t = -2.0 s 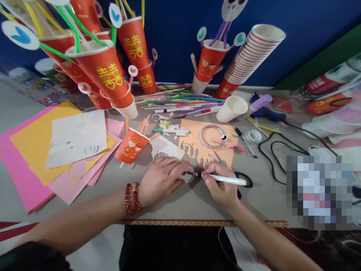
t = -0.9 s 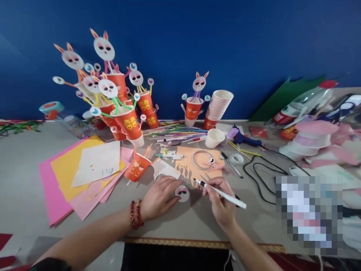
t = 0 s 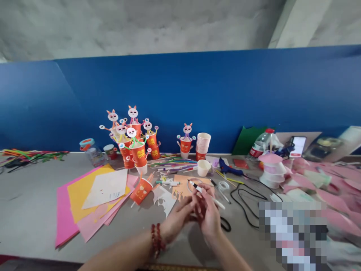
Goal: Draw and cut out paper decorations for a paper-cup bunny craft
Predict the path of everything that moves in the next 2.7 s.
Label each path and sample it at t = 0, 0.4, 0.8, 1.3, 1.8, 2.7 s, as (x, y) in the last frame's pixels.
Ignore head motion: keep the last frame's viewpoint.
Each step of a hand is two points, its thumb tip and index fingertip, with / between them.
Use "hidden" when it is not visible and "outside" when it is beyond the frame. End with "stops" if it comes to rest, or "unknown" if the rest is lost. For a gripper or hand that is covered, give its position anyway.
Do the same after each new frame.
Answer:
white marker with black tip: (208, 195) (212, 193) (210, 186) (209, 186) (200, 185) (191, 188)
round white paper bunny face: (193, 212) (177, 216) stops
small white marker cap: hidden hidden hidden hidden (176, 184) (173, 192)
left hand: (196, 203)/(201, 200) (182, 216)/(185, 205) (170, 190)/(173, 188) (177, 183)/(177, 183) (176, 185)/(177, 185) (173, 193)/(175, 196)
right hand: (202, 189)/(201, 187) (202, 188)/(200, 185) (201, 183)/(202, 185) (203, 182)/(202, 188) (192, 181)/(192, 188) (184, 186)/(182, 191)

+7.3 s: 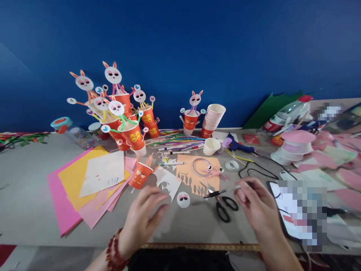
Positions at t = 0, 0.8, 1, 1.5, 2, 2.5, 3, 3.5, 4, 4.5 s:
clear pen with black grip: (225, 191) (202, 186) (197, 188) (195, 191) stops
right hand: (240, 182)/(240, 184) (191, 188)/(190, 189) (187, 193)/(187, 192) (186, 192)/(187, 195) stops

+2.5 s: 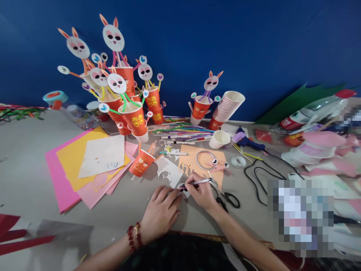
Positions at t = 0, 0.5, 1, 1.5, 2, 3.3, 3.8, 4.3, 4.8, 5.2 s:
clear pen with black grip: (198, 182) (198, 183) (200, 183) (198, 183) (198, 183) (202, 183) (201, 184) (206, 185) stops
right hand: (188, 184)/(188, 188) (187, 184)/(186, 188) (188, 183)/(188, 187) (187, 184)/(187, 188) (186, 184)/(187, 188) (190, 182)/(191, 188) (189, 183)/(190, 189) (193, 182)/(195, 187) stops

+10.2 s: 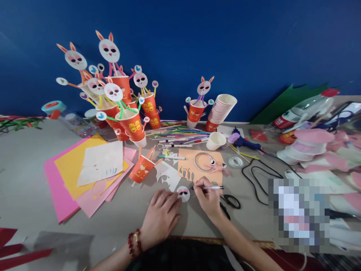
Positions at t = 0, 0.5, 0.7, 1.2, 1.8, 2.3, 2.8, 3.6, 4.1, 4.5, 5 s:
right hand: (196, 185)/(198, 191) (196, 186)/(198, 192) (196, 186)/(197, 192) (195, 186)/(197, 192) (196, 186)/(198, 192) (198, 183)/(198, 187) (195, 182)/(195, 183) (190, 187)/(191, 192) stops

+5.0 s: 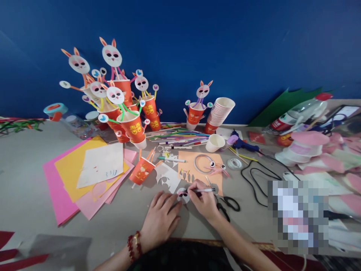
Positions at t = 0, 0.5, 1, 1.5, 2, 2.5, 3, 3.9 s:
clear pen with black grip: (200, 190) (201, 191) (204, 190) (207, 187) (210, 188) (257, 192) (251, 193) (255, 196)
left hand: (181, 216)/(184, 203) (181, 217)/(184, 203) (180, 217)/(184, 203) (178, 215)/(183, 203) (176, 214)/(182, 205) (168, 196)/(173, 194) (180, 165)/(183, 162) (177, 142)/(175, 139)
right hand: (190, 189)/(190, 194) (190, 189)/(191, 194) (192, 188)/(193, 192) (195, 183)/(195, 183) (197, 186)/(197, 187) (238, 185)/(239, 184) (238, 186)/(233, 185) (245, 190)/(238, 190)

